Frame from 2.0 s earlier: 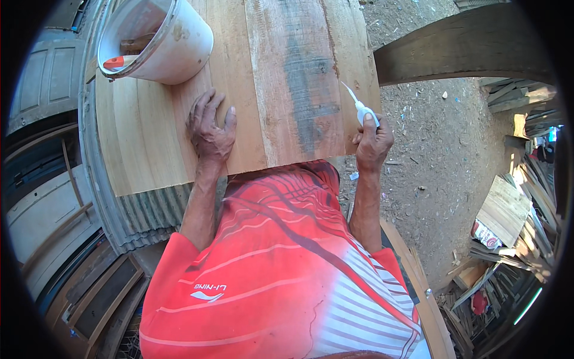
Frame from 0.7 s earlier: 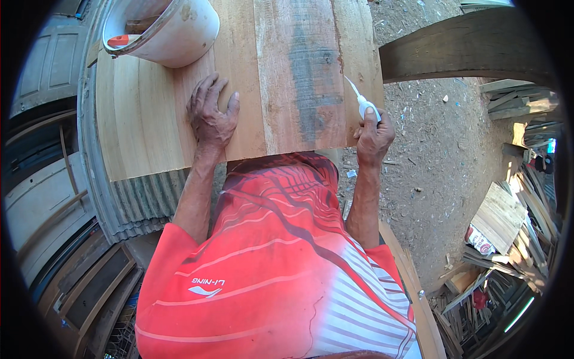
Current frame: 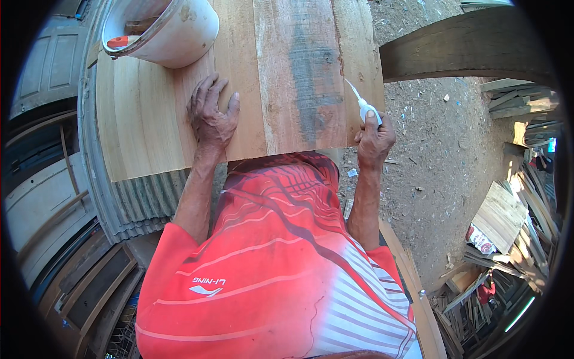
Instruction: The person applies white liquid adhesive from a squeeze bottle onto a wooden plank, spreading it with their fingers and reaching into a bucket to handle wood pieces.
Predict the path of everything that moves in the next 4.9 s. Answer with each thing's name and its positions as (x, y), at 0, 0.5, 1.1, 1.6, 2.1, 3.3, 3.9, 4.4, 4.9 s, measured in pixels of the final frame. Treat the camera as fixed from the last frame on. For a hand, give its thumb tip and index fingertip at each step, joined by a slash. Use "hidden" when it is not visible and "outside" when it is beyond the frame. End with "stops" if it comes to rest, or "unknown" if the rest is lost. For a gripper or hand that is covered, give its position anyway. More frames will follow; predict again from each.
small white glue squeeze bottle with long nozzle: (368, 110) (368, 112) (368, 113) (368, 115) (368, 117) (369, 119) stops
right hand: (372, 112)/(365, 115) (372, 113)/(366, 116) (371, 114)/(365, 118) (372, 117)/(365, 119) (372, 118)/(365, 120) (374, 120)/(367, 124) (376, 122)/(369, 126) stops

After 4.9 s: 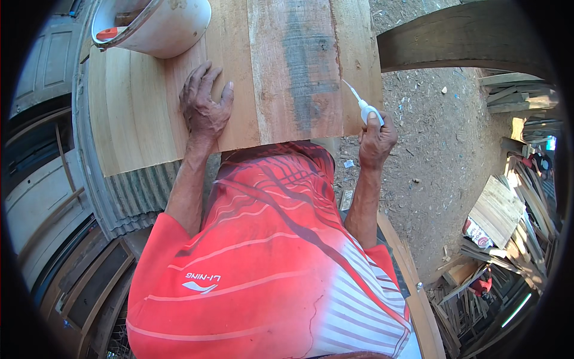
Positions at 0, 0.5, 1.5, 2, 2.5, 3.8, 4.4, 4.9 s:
small white glue squeeze bottle with long nozzle: (369, 111) (365, 117) (365, 116) (380, 111) (390, 118) (387, 118) (381, 115) (386, 114)
left hand: (229, 86)/(218, 70) (229, 87)/(218, 70) (228, 86)/(218, 70) (251, 89)/(245, 66) (352, 106)/(355, 69) (352, 100)/(357, 61) (354, 109)/(359, 70) (347, 103)/(347, 61)
right hand: (372, 114)/(366, 119) (369, 118)/(364, 121) (370, 117)/(364, 119) (388, 114)/(378, 113) (398, 123)/(390, 122) (395, 121)/(387, 119) (389, 119)/(381, 121) (393, 116)/(386, 118)

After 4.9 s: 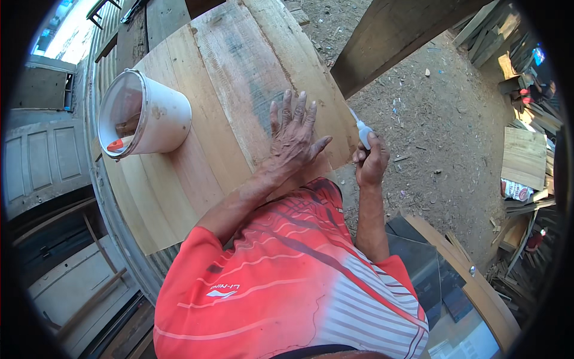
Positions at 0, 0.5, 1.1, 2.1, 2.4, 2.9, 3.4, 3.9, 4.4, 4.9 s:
left hand: (328, 140)/(313, 104) (333, 137)/(321, 105) (330, 130)/(317, 102) (332, 131)/(322, 103) (260, 109)/(252, 93) (150, 122)/(149, 116) (165, 122)/(163, 121) (175, 116)/(171, 116) (148, 111)/(139, 105) (231, 114)/(227, 111)

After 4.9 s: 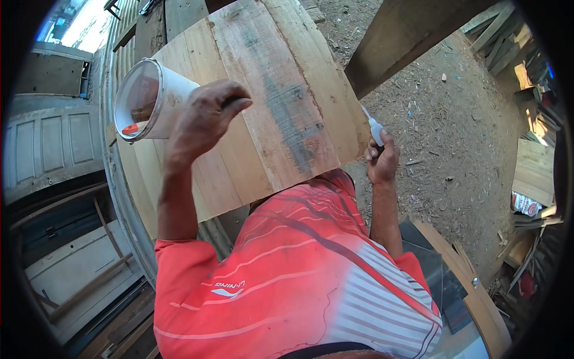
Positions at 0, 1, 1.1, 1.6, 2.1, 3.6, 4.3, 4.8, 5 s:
small white glue squeeze bottle with long nozzle: (377, 131) (366, 132) (346, 135) (262, 142) (243, 160) stops
left hand: (245, 103)/(242, 100) (325, 119)/(323, 105) (329, 136)/(325, 115) (274, 140)/(275, 128) (252, 157)/(247, 146) stops
right hand: (384, 131)/(379, 135) (372, 132)/(363, 136) (357, 135)/(347, 138) (338, 134)/(340, 112) (333, 129)/(340, 98) (333, 124)/(341, 93) (343, 108)/(344, 82) (344, 118)/(337, 94) (337, 121)/(334, 94)

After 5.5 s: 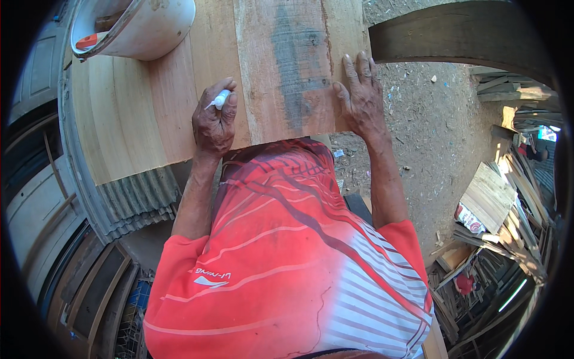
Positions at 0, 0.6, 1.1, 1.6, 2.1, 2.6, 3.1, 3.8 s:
right hand: (337, 85)/(351, 56) (346, 82)/(355, 56) (347, 82)/(355, 55) (337, 86)/(352, 56) (345, 74)/(377, 52) (337, 81)/(365, 56) (335, 87)/(359, 57) (328, 86)/(355, 58)

